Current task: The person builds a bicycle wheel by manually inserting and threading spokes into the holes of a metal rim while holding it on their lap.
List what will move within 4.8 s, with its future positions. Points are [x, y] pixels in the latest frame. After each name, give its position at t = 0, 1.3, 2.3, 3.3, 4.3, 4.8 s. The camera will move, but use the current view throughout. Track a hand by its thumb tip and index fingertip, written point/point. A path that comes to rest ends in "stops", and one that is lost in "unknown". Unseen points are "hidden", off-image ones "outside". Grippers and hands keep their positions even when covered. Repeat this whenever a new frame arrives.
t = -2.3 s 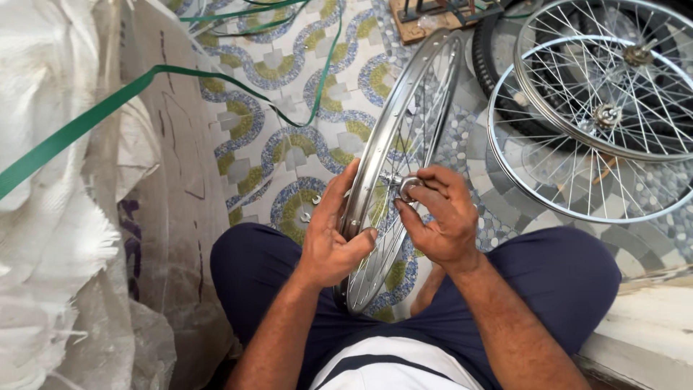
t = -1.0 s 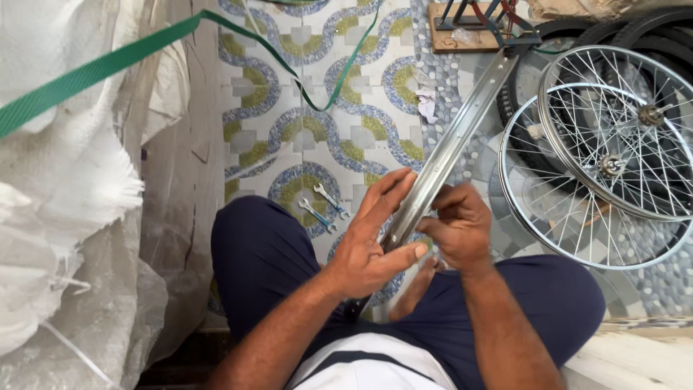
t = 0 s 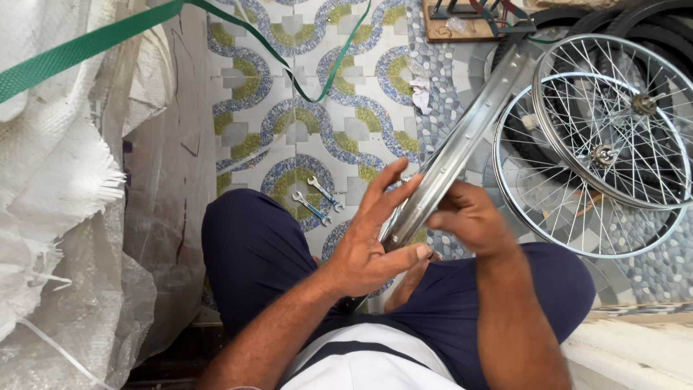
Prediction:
silver spoked bicycle wheel: [439, 179] [437, 178] [456, 180] [462, 175] [464, 181] [433, 176]
small metal spoke key: hidden [443, 201] [446, 229] hidden [452, 231] [450, 226]
left hand: [424, 252]/[417, 176] [440, 212]/[440, 129] [429, 267]/[430, 192] [426, 266]/[429, 194] [426, 267]/[430, 197] [441, 204]/[444, 115]
right hand: [433, 227]/[415, 206] [439, 209]/[438, 194] [428, 203]/[448, 215] [412, 205]/[422, 184] [425, 211]/[451, 214] [421, 216]/[426, 199]

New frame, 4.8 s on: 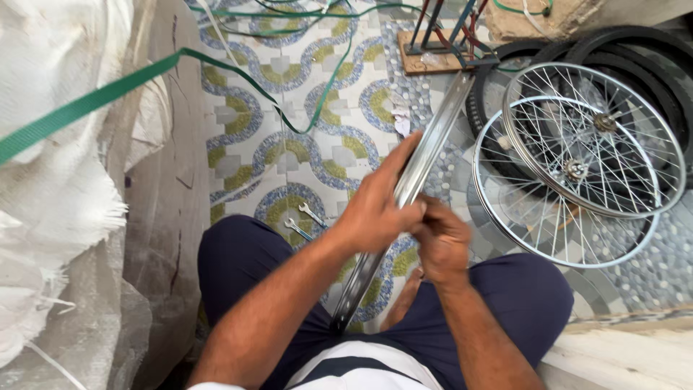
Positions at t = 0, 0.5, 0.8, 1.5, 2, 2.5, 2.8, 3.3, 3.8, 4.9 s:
silver spoked bicycle wheel: [409, 186] [424, 185] [427, 180] [425, 189] [425, 184] [433, 183] [434, 183] [428, 181] [435, 185] [436, 193]
left hand: [416, 212]/[414, 130] [397, 261]/[400, 184] [403, 259]/[403, 184] [403, 267]/[400, 195] [433, 207]/[435, 130] [399, 260]/[404, 188] [404, 261]/[404, 192] [404, 265]/[404, 190] [414, 265]/[409, 195] [452, 218]/[440, 138]
right hand: [403, 226]/[407, 209] [420, 213]/[410, 194] [408, 207]/[421, 210] [427, 237]/[402, 214] [415, 212]/[406, 209] [428, 221]/[427, 201] [430, 211]/[414, 197] [408, 221]/[423, 213] [411, 221]/[426, 204] [427, 221]/[416, 203]

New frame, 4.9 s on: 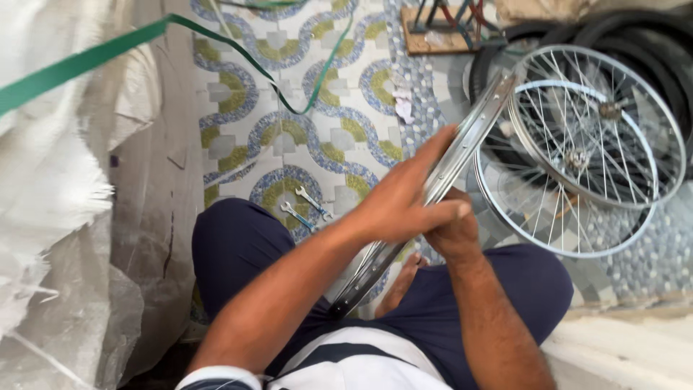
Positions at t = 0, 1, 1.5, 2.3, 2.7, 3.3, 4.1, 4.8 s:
left hand: [457, 212]/[444, 127] [408, 249]/[410, 171] [412, 254]/[418, 177] [442, 240]/[423, 151] [439, 247]/[406, 154] [434, 245]/[414, 169] [411, 252]/[413, 176] [430, 237]/[414, 155]
right hand: [429, 213]/[417, 193] [435, 225]/[439, 211] [419, 208]/[429, 185] [449, 230]/[446, 189] [414, 211]/[429, 193] [428, 231]/[401, 212] [421, 230]/[429, 213] [412, 223]/[421, 197]

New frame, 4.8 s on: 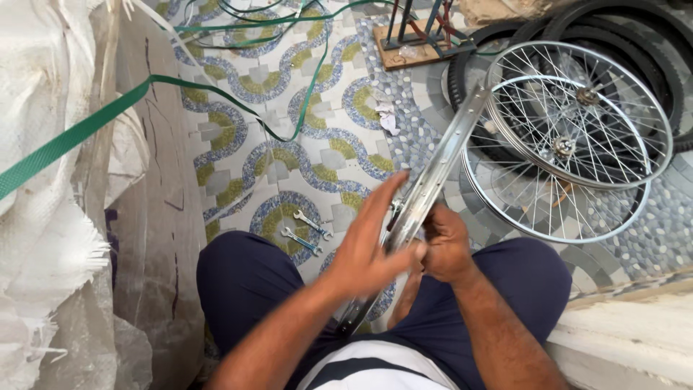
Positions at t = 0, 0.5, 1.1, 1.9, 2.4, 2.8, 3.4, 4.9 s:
small metal spoke key: hidden [434, 215] [422, 234] hidden hidden hidden hidden hidden
left hand: [419, 251]/[397, 173] [408, 257]/[403, 182] [400, 270]/[395, 192] [401, 275]/[399, 199] [398, 268]/[394, 196] [414, 259]/[401, 182] [402, 269]/[397, 191] [401, 273]/[395, 200]
right hand: [405, 237]/[412, 210] [437, 230]/[444, 214] [396, 215]/[415, 209] [405, 226]/[404, 207] [419, 238]/[400, 207] [410, 227]/[421, 218] [419, 224]/[421, 204] [407, 243]/[400, 199]

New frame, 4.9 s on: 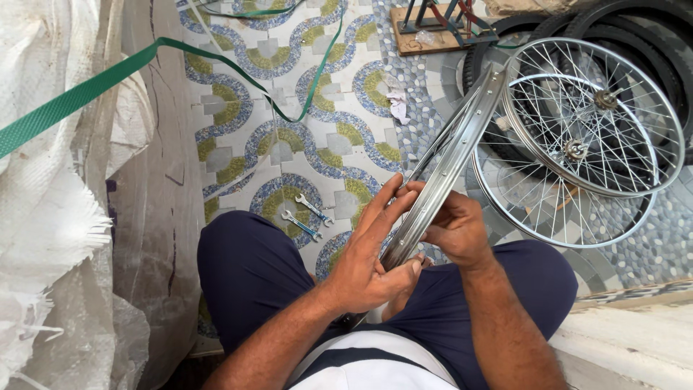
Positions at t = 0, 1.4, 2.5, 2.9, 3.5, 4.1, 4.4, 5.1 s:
left hand: [410, 267]/[409, 191] [406, 259]/[412, 193] [400, 271]/[404, 197] [449, 203]/[449, 122] [416, 265]/[421, 190] [412, 265]/[419, 187] [410, 263]/[416, 182] [408, 259]/[412, 179]
right hand: [415, 236]/[412, 190] [429, 233]/[411, 203] [414, 215]/[424, 194] [441, 214]/[436, 205] [444, 217]/[430, 192] [443, 216]/[433, 185] [423, 202]/[442, 191] [408, 214]/[410, 190]

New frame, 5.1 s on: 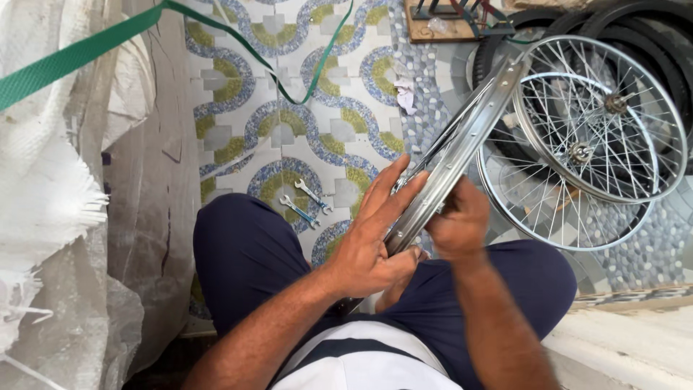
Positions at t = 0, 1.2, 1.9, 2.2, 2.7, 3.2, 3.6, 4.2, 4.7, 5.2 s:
silver spoked bicycle wheel: [446, 171] [449, 176] [432, 182] [436, 183] [429, 189] [441, 184] [459, 183] [427, 190] [431, 187] [440, 201]
small metal spoke key: hidden hidden hidden [422, 251] [437, 208] [441, 217] [443, 225] [415, 227] [395, 228] hidden
left hand: [410, 255]/[421, 174] [410, 265]/[424, 186] [456, 189]/[454, 110] [432, 214]/[443, 131] [412, 238]/[428, 156] [418, 255]/[431, 175] [427, 262]/[440, 184] [393, 248]/[376, 185] [400, 253]/[389, 187] [432, 257]/[431, 189]
right hand: [409, 210]/[413, 185] [405, 205]/[415, 187] [420, 221]/[431, 214] [406, 238]/[412, 230] [437, 219]/[448, 203] [442, 202]/[424, 187] [418, 201]/[437, 190] [397, 242]/[389, 216] [378, 224]/[385, 209] [417, 229]/[420, 194]

